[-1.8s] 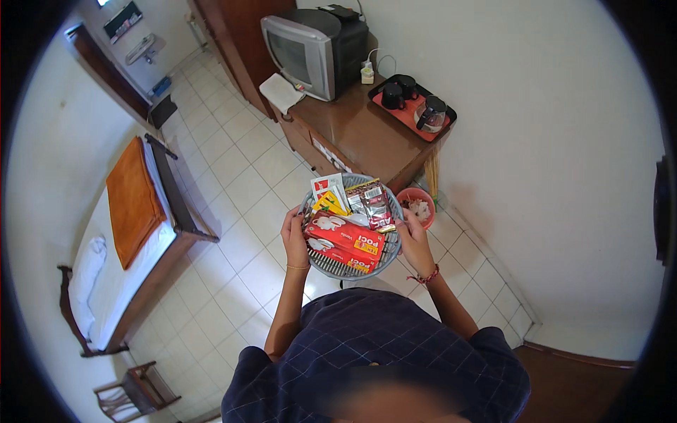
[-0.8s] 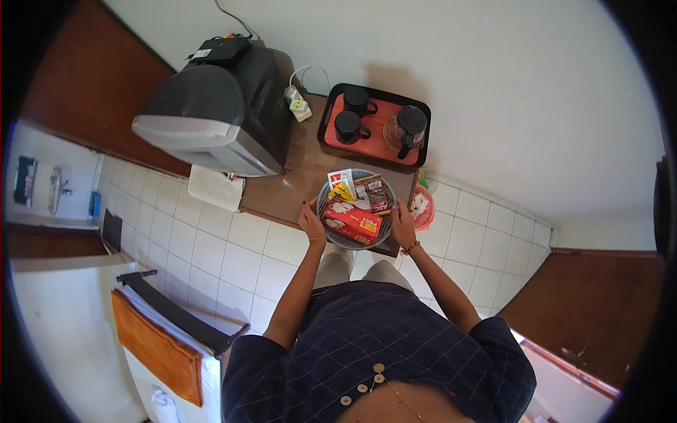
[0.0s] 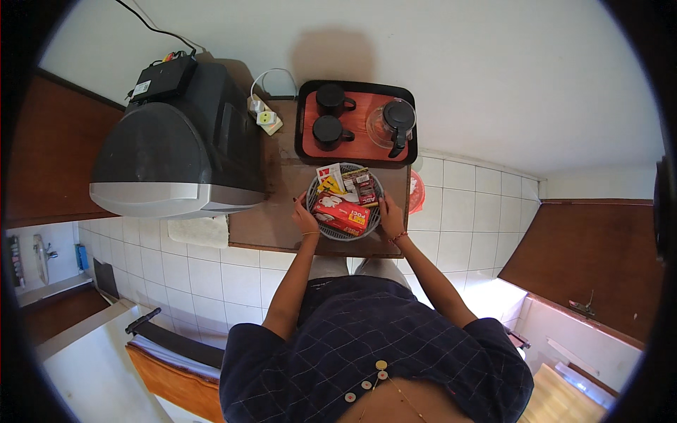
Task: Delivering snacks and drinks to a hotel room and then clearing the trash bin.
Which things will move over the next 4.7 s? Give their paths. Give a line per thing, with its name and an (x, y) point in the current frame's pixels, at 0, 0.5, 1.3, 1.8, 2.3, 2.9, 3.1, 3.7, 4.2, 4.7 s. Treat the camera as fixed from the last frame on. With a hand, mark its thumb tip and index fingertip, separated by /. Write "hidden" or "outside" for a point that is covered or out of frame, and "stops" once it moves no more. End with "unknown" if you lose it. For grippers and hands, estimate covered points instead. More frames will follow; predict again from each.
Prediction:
round grey basket of snack packets: (345, 201) (345, 204) (366, 220) stops
red plastic bag of trash: (416, 192) (416, 192) (416, 192) (416, 192) (416, 192) (416, 192) (416, 192) (416, 192) (399, 197) (403, 200)
white perforated trash bin: (416, 194) (416, 194) (416, 194) (416, 194) (416, 194) (416, 194) (416, 194) (416, 194) (401, 197) (407, 201)
left hand: (295, 199)/(307, 192) (297, 202)/(305, 197) (372, 261)/(365, 251) (459, 266)/(456, 257) (469, 227)/(467, 222) (444, 234)/(430, 234) (446, 243)/(430, 254) (441, 231)/(438, 231) (419, 214)/(415, 217) (406, 222)/(403, 224)
right hand: (382, 200)/(384, 192) (385, 204)/(388, 196) (456, 273)/(454, 263) (490, 285)/(488, 277) (496, 246)/(493, 241) (488, 201)/(483, 196) (485, 200)/(479, 198) (436, 182)/(435, 181) (376, 171)/(378, 169) (398, 169)/(398, 171)

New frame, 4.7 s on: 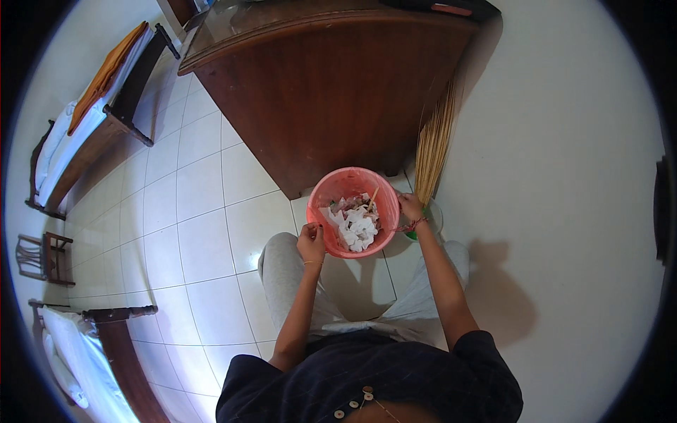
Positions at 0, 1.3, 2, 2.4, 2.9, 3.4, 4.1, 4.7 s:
left hand: (320, 226)/(316, 226) (332, 208)/(331, 203) (317, 259)/(305, 251) (333, 225)/(324, 210) (359, 205)/(363, 199) (342, 199)/(344, 202) (345, 221)/(348, 211) (348, 227)/(354, 219)
right hand: (395, 194)/(393, 199) (390, 183)/(394, 185) (406, 205)/(407, 184) (406, 193)/(402, 180) (369, 203)/(362, 184) (354, 201)/(350, 193) (353, 198)/(350, 194) (366, 197)/(368, 195)

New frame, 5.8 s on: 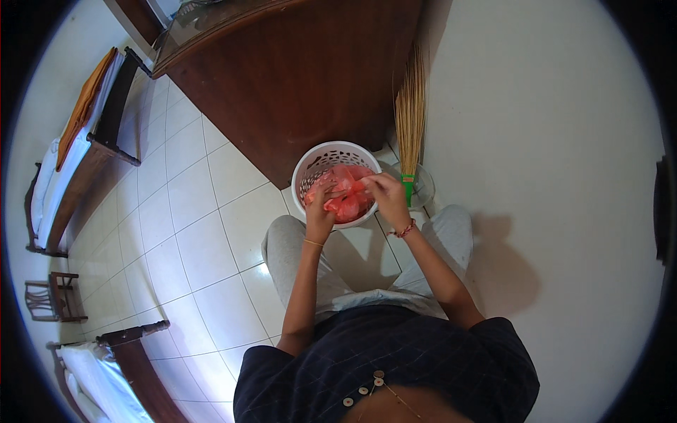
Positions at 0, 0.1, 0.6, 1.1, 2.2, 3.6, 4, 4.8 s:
left hand: (333, 202)/(331, 184) (338, 200)/(338, 179) (343, 186)/(336, 173) (344, 176)/(335, 159) unknown
right hand: (368, 181)/(367, 181) (355, 190)/(355, 187) (355, 201)/(359, 178) (354, 179)/(351, 171) unknown

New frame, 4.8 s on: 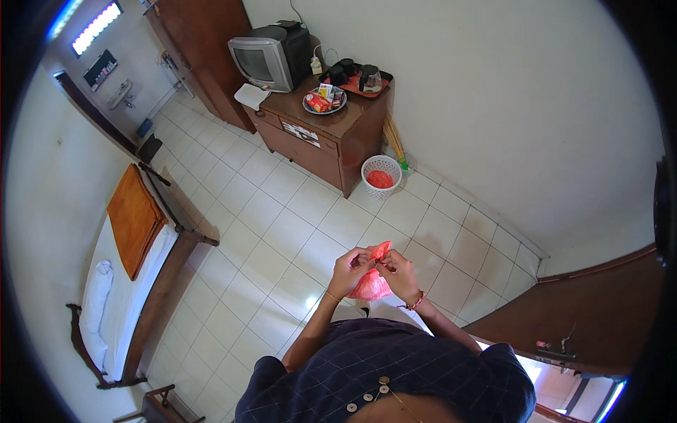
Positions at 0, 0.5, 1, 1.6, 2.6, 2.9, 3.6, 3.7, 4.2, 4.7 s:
red plastic bag of trash: (372, 274) (381, 274) (418, 314) (417, 330) (443, 370) (465, 373) (498, 389) (502, 387) (528, 384) (553, 374)
left hand: (372, 262)/(372, 256) (392, 277)/(390, 270) (410, 313)/(408, 307) (418, 334)/(415, 329) (448, 378)/(446, 373) (472, 385)/(470, 380) (499, 392)/(503, 384) (503, 392)/(507, 384) (534, 387)/(536, 381) (562, 371)/(563, 365)
right hand: (377, 266)/(383, 261) (400, 276)/(401, 273) (422, 313)/(423, 309) (429, 336)/(431, 331) (451, 377)/(452, 370) (475, 382)/(474, 378) (503, 392)/(505, 388) (506, 391)/(507, 388) (532, 387)/(533, 385) (561, 366)/(562, 364)

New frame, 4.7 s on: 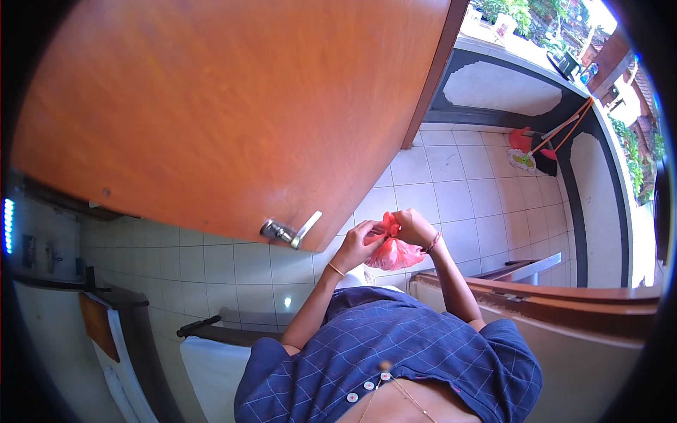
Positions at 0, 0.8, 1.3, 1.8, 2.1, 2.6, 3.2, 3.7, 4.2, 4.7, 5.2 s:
red plastic bag of trash: (392, 246) (414, 184) (457, 171) (488, 163) (509, 157) (524, 164) (527, 158) (526, 141) stops
left hand: (385, 238)/(384, 228) (426, 157)/(423, 149) (477, 144)/(477, 142) (515, 136)/(514, 135) (535, 139)/(534, 139) (550, 145)/(549, 144) (549, 139)/(548, 139) (544, 137)/(542, 135) (548, 156)/(546, 154) (549, 149)/(547, 149) (533, 145)/(530, 142)
right hand: (390, 230)/(394, 225) (435, 153)/(437, 152) (491, 146)/(489, 140) (527, 137)/(525, 134) (544, 139)/(542, 136) (558, 144)/(557, 143) (551, 143)/(549, 141) (548, 140)/(547, 142) (554, 152)/(552, 154) (556, 151)/(553, 153) (543, 135)/(540, 135)

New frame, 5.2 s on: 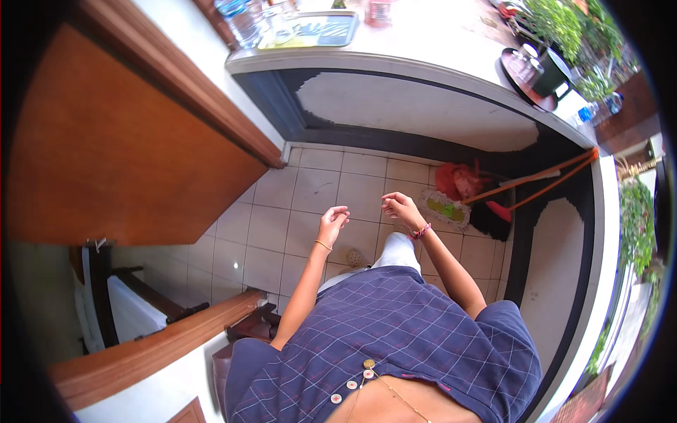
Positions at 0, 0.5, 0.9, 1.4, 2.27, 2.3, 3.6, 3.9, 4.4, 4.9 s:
left hand: (345, 215)/(346, 209) (252, 246)/(244, 239) (175, 247)/(170, 245) (123, 267)/(120, 272) (102, 264)/(102, 260) (101, 264)/(101, 260) (100, 216)/(101, 213) (105, 198)/(106, 195) (114, 183)/(115, 181) (148, 167)/(150, 168)
right hand: (387, 200)/(383, 200) (264, 203)/(263, 205) (165, 219)/(166, 222) (127, 274)/(130, 277) (97, 266)/(99, 264) (97, 265)/(99, 263) (104, 210)/(106, 207) (110, 188)/(112, 185) (122, 169)/(123, 167) (154, 168)/(155, 167)

